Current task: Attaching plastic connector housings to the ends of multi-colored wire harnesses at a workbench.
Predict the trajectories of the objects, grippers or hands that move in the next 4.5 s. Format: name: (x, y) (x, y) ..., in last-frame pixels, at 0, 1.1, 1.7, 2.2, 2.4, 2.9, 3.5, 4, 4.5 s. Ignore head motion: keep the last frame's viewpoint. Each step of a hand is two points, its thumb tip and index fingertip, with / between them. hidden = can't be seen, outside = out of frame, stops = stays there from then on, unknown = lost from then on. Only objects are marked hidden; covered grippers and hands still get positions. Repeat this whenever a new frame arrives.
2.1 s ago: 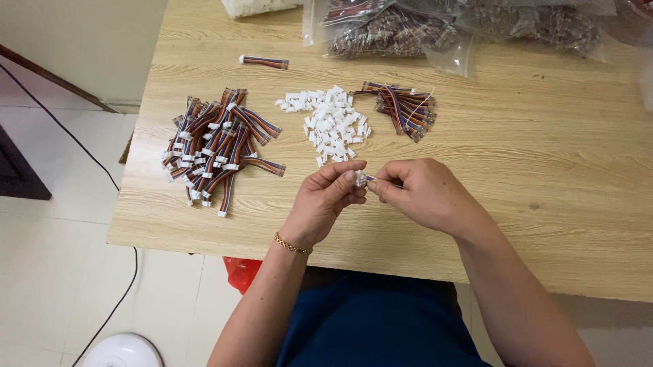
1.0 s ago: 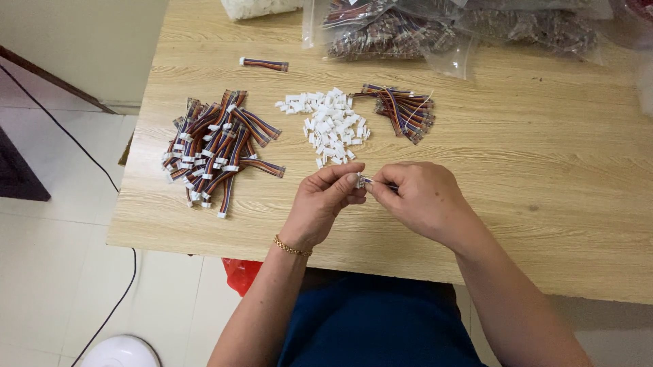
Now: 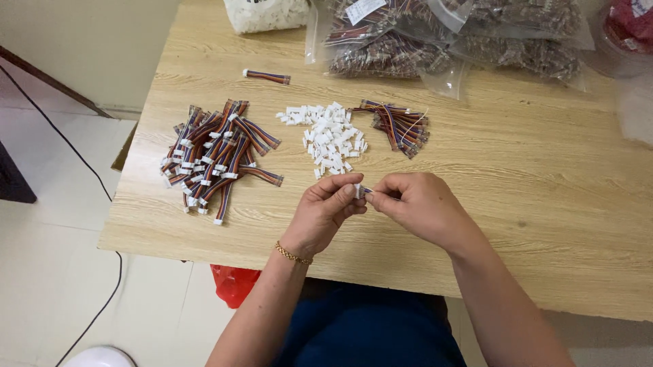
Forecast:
left hand: (351, 188)/(358, 178) (356, 188)/(364, 180) (357, 188)/(366, 182) (365, 189)/(368, 180) (366, 193)/(369, 180) (365, 196)/(370, 188) (364, 196)/(368, 184) (365, 195)/(368, 181) (368, 191)/(372, 178)

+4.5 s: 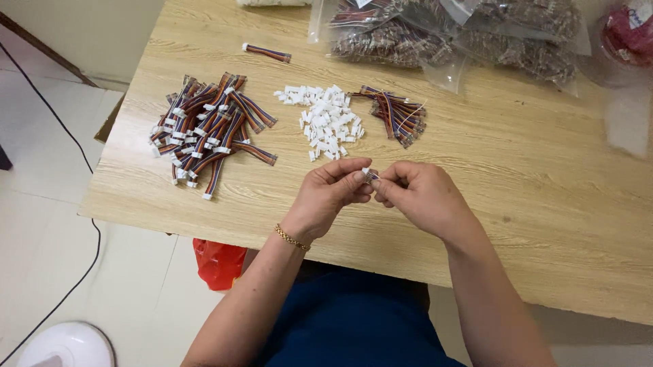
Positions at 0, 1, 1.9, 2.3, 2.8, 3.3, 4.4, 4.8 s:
multi-colored wire harness: (375, 177) (377, 178) (375, 178) (371, 175) (369, 175) stops

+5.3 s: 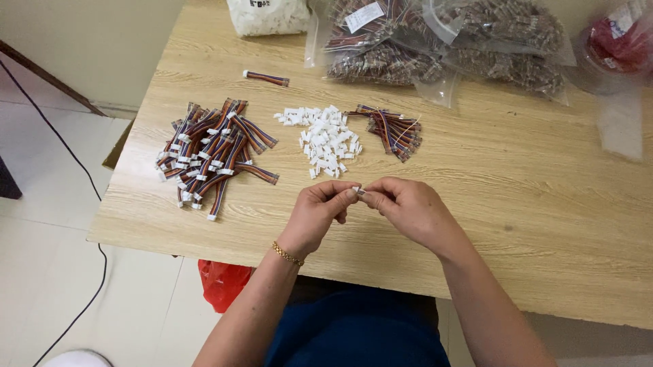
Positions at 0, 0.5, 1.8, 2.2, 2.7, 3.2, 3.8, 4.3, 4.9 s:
multi-colored wire harness: (363, 193) (365, 193) (362, 189) (365, 193) (362, 194) (362, 196) (362, 198) (363, 198) (375, 199)
right hand: (368, 194)/(365, 196) (372, 192)/(367, 195) (367, 193)/(365, 202) (367, 197)/(372, 208) (373, 196)/(369, 199) (369, 196)/(366, 194) (370, 202)/(374, 199) (366, 201)/(366, 204) (363, 194)/(363, 199)

